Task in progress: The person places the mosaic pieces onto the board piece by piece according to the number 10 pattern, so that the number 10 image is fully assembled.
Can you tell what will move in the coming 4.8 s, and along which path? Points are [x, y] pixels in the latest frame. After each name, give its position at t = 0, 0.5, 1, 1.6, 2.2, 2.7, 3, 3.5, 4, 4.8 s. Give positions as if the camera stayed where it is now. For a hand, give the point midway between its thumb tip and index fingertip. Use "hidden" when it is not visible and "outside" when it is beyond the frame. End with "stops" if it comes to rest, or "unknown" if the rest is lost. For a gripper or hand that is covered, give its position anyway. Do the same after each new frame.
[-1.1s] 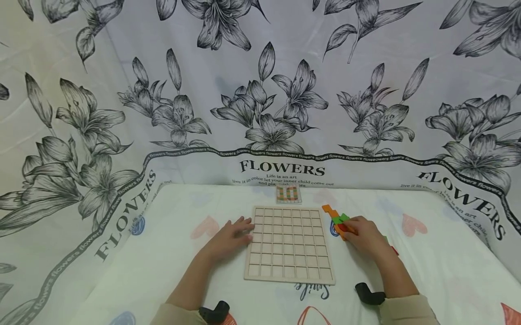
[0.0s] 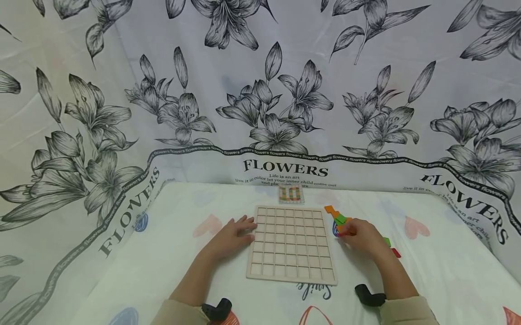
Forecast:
red quarter-circle tile: [342, 234] [317, 217] [310, 220] stops
orange square tile: [335, 214] [335, 214] [335, 214] [335, 214] [335, 214] [335, 214] [335, 214] [332, 219] [333, 220] [307, 218]
right hand: [336, 238] [313, 216] [307, 217] [305, 221] [307, 217] [335, 211] [327, 220] [327, 220] [328, 221] [302, 220]

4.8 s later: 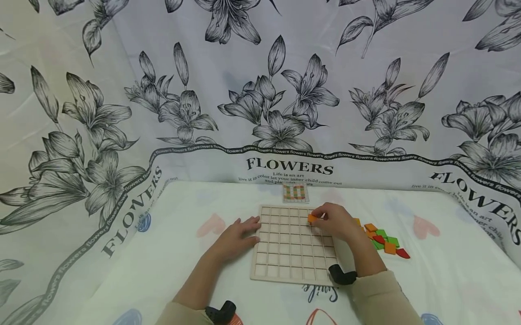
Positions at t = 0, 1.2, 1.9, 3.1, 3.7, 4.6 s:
green square tile: hidden hidden [348, 223] [316, 229] stops
right hand: [307, 220] [321, 211] [344, 225] [309, 232] [310, 233] [342, 217]

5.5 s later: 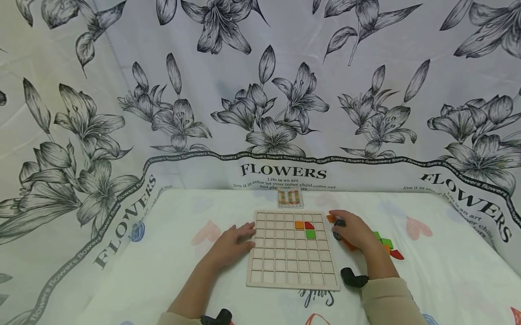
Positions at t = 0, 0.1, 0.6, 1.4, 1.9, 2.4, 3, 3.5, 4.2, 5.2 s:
orange square tile: [331, 218] [331, 219] [334, 224] [331, 224] [320, 233] [313, 241] stops
right hand: [326, 221] [326, 222] [330, 225] [327, 225] [316, 236] [309, 245] [309, 245] [332, 228] [337, 243] [332, 243]

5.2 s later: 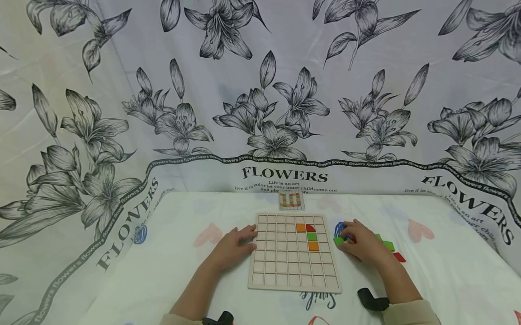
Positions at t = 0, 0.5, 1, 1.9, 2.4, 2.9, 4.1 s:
green square tile: [339, 241] [338, 242] [324, 251] [315, 256] stops
right hand: [334, 245] [333, 245] [318, 255] [311, 261] [338, 243] [357, 245] [353, 243]

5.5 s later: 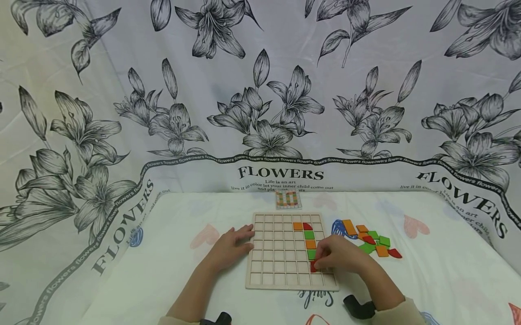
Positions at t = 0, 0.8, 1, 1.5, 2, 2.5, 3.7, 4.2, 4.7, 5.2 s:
orange square tile: [347, 245] [347, 245] [347, 245] [347, 245] [347, 245] [343, 245] [303, 265] stops
right hand: [310, 266] [309, 268] [309, 268] [318, 256] [349, 238] [341, 250] [295, 271] [295, 271] [297, 268] [346, 232]

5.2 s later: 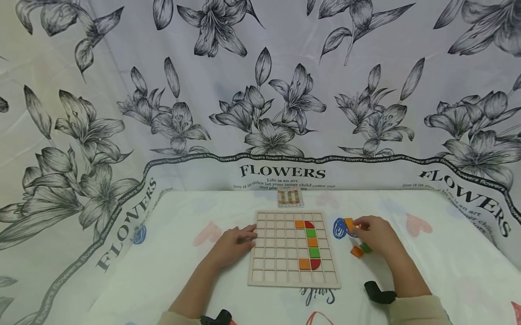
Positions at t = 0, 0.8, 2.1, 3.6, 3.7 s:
red quarter-circle tile: [367, 238] [366, 238] [295, 258] [293, 263] [293, 263]
right hand: [347, 230] [360, 242] [290, 258] [290, 261] [296, 255]

